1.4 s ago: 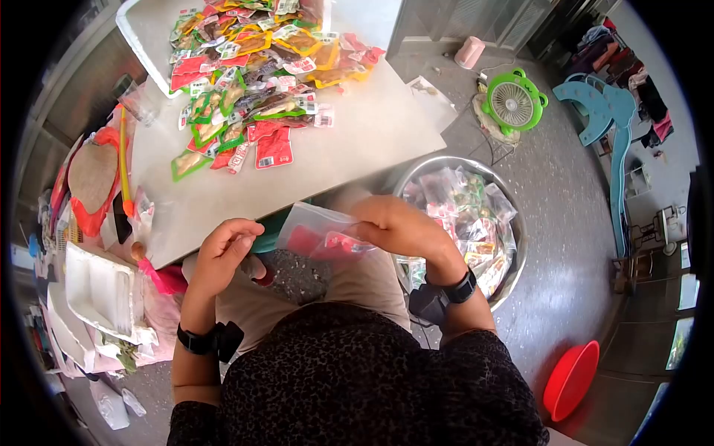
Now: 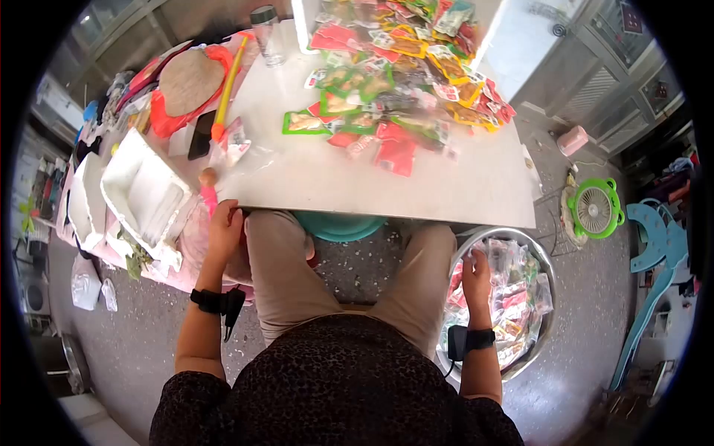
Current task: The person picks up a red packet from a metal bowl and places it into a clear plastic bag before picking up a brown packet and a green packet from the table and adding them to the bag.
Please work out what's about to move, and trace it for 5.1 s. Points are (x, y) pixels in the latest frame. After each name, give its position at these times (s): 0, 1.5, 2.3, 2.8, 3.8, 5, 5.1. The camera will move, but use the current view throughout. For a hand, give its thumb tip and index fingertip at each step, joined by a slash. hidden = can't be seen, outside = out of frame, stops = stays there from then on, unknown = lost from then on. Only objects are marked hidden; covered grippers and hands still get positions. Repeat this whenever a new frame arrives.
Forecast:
clear plastic bag: hidden (159, 198) (281, 219) (304, 170) (322, 173) (326, 180) (325, 181)
red snack packet: (395, 155) (395, 155) (395, 155) (395, 155) (398, 190) (389, 199) (390, 201)
left hand: (237, 213)/(235, 203) (155, 209)/(153, 217) (329, 217)/(324, 218) (315, 188)/(312, 188) (342, 194)/(338, 185) (339, 200)/(344, 176) (337, 199)/(340, 176)
right hand: (468, 261)/(472, 253) (419, 254)/(422, 246) (330, 206)/(328, 210) (353, 187)/(358, 178) (433, 194)/(428, 193) (413, 216)/(415, 214) (414, 218)/(416, 215)

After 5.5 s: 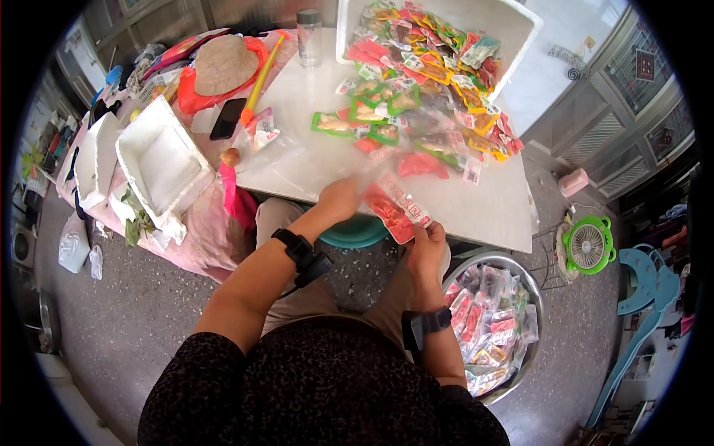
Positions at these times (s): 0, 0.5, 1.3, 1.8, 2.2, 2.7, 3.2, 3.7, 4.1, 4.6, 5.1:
clear plastic bag: (349, 178) (352, 184) (349, 167) (348, 168) (348, 172) (347, 177) (346, 178) (330, 175) (326, 172) (327, 173) (332, 180)
red snack packet: (396, 206) (387, 209) (342, 160) (342, 164) (341, 168) (340, 170) (340, 166) (332, 168) (329, 165) (329, 166) (335, 170)
red snack packet: (422, 166) (422, 166) (424, 165) (427, 170) (415, 202) (385, 212) (346, 196) (318, 182) (316, 180) (314, 179) (322, 186)
red snack packet: (373, 151) (373, 151) (373, 151) (373, 151) (373, 151) (373, 151) (373, 151) (373, 151) (367, 145) (412, 178) (400, 202)
left hand: (359, 195)/(361, 180) (367, 203)/(373, 193) (363, 204)/(366, 195) (358, 205)/(356, 202) (369, 202)/(366, 200) (375, 208)/(375, 203) (368, 213)/(370, 207) (357, 211)/(357, 207) (355, 216)/(356, 211) (365, 222)/(364, 203) (379, 220)/(385, 207)
right hand: (418, 223)/(419, 219) (408, 212)/(404, 208) (401, 170)/(405, 158) (428, 184)/(428, 175) (437, 217)/(435, 211) (400, 214)/(395, 209) (382, 206)/(381, 211) (389, 195)/(387, 195) (362, 147)/(369, 146) (430, 196)/(429, 195) (423, 232)/(431, 221)

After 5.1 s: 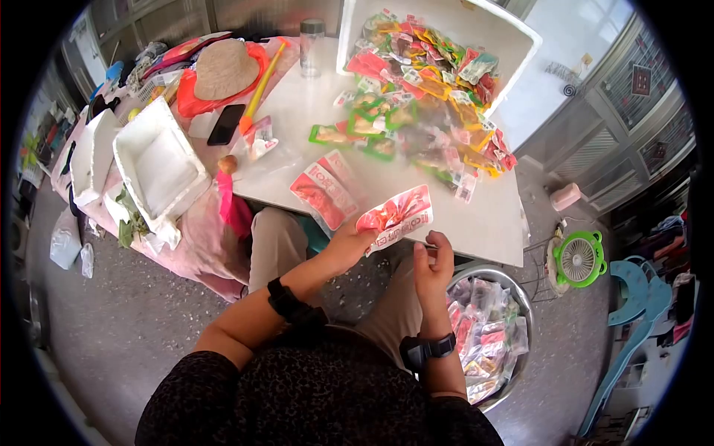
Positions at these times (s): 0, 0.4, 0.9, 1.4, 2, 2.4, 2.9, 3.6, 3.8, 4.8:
clear plastic bag: (329, 191) (329, 191) (329, 191) (331, 191) (333, 191) (335, 191) (336, 191) (338, 194) (366, 205) (515, 284)
red snack packet: (332, 182) (332, 182) (332, 182) (333, 181) (333, 182) (333, 180) (334, 179) (344, 184) (367, 198) (515, 282)
red snack packet: (320, 197) (320, 197) (320, 197) (319, 195) (319, 197) (319, 195) (319, 195) (324, 196) (361, 204) (512, 286)
red snack packet: (396, 217) (408, 262) (410, 276) (412, 252) (391, 233) (383, 222) (356, 207) (347, 189) (377, 208) (516, 286)
left hand: (376, 234)/(381, 221) (379, 265)/(383, 256) (384, 266)/(396, 270) (350, 231)/(349, 215) (354, 216)/(353, 213) (357, 218)/(356, 213) (358, 232)/(357, 226) (346, 237)/(354, 221) (341, 222)/(355, 208) (312, 245)/(313, 242)
right hand: (417, 246)/(426, 236) (429, 263)/(427, 251) (428, 273)/(424, 259) (434, 260)/(430, 248) (408, 240)/(405, 233) (396, 224)/(393, 216) (376, 229)/(372, 229) (396, 225)/(397, 219) (399, 231)/(421, 210) (530, 279)/(531, 283)

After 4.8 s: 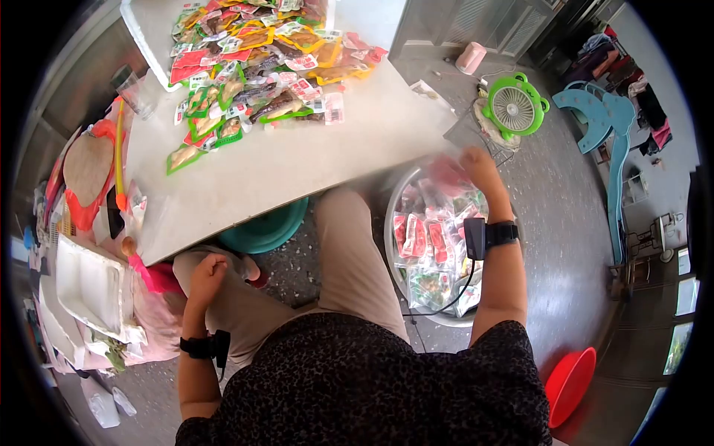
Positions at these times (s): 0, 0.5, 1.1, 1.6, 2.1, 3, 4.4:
clear plastic bag: (444, 173) (406, 228) hidden hidden hidden hidden hidden
clear plastic bag: hidden hidden hidden (106, 292) (103, 259) (201, 196) (225, 191)
left hand: (223, 264)/(224, 260) (211, 270)/(210, 263) (122, 302)/(110, 296) (111, 305)/(111, 305) (114, 277)/(113, 286) (200, 210)/(199, 212) (248, 204)/(242, 205)
right hand: (461, 158)/(465, 160) (398, 235)/(400, 232) (352, 216)/(354, 205) (349, 217)/(350, 207) (332, 215)/(332, 204) (227, 198)/(227, 196) (341, 184)/(338, 177)

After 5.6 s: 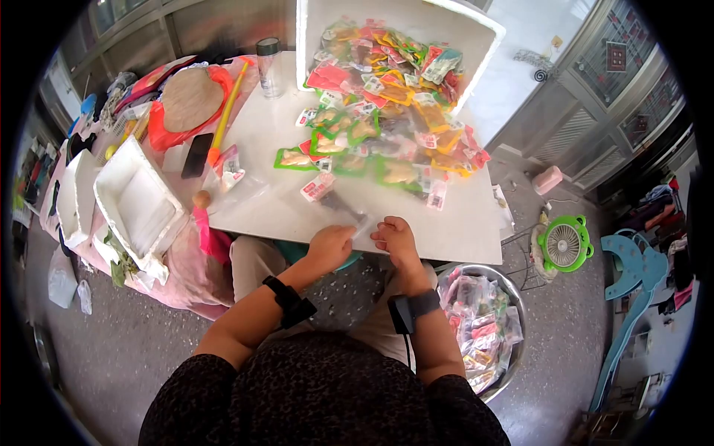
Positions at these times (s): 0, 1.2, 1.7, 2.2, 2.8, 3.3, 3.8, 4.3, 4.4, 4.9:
clear plastic bag: (340, 207) (333, 204) (333, 204) (335, 207) (336, 212) (336, 217) (325, 204) (324, 204) (326, 204) (325, 210)
brown snack in clear packet: hidden (380, 247) (384, 249) (406, 263) (384, 261) (340, 228) (320, 211) stops
brown snack in clear packet: hidden hidden hidden hidden hidden hidden hidden (389, 130) (389, 130) (384, 178)
left hand: (349, 240)/(354, 232) (381, 256)/(380, 223) (384, 249)/(387, 238) (350, 250)/(347, 241) (362, 244)/(359, 240) (360, 253)/(357, 252) (352, 251)/(354, 237) (348, 257)/(352, 237) (349, 257)/(352, 237) (362, 234)/(355, 212)
right hand: (386, 224)/(386, 219) (376, 261)/(381, 251) (414, 271)/(413, 265) (429, 285)/(432, 279) (410, 275)/(409, 269) (371, 249)/(369, 246) (396, 217)/(396, 220) (394, 151)/(396, 145) (394, 151)/(395, 147) (411, 206)/(409, 205)

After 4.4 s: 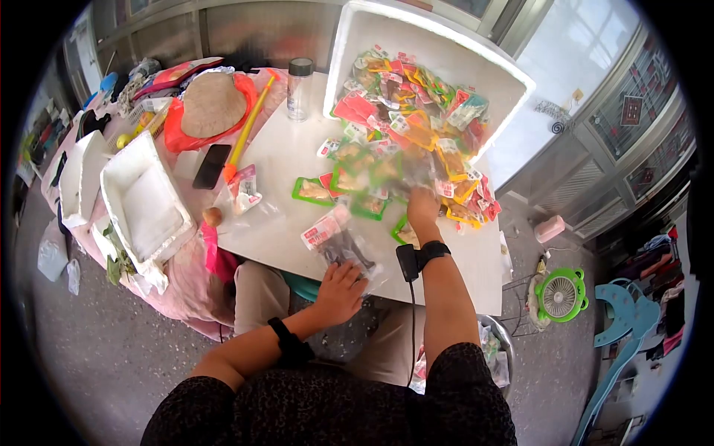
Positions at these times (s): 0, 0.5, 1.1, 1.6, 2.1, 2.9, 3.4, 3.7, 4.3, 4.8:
clear plastic bag: (343, 245) (342, 252) (342, 252) (349, 256) (343, 253) (342, 253) (346, 257) (346, 255) (359, 286) (418, 316)
brown snack in clear packet: (348, 240) (348, 248) (348, 248) (350, 252) (348, 248) (347, 249) (345, 252) (344, 250) (356, 286) (410, 316)
brown snack in clear packet: (335, 250) (334, 255) (334, 255) (335, 256) (331, 256) (333, 257) (334, 257) (333, 256) (341, 286) (398, 316)
brown snack in clear packet: (412, 175) (408, 231) (391, 348) (408, 333) (404, 313) (359, 272) (359, 259) (358, 258) (374, 285) (432, 308)
left hand: (359, 300)/(365, 281) (378, 283)/(374, 259) (368, 355)/(385, 336) (370, 303)/(371, 284) (361, 291)/(362, 288) (363, 297)/(362, 293) (361, 300)/(364, 295) (360, 299)/(362, 296) (371, 326)/(376, 322) (398, 351)/(405, 342)
right hand: (414, 197)/(415, 193) (429, 261)/(428, 260) (424, 359)/(413, 341) (436, 347)/(435, 340) (429, 323)/(428, 318) (375, 290)/(369, 290) (375, 284)/(375, 280) (377, 284)/(375, 279) (390, 307)/(376, 298) (447, 332)/(441, 325)

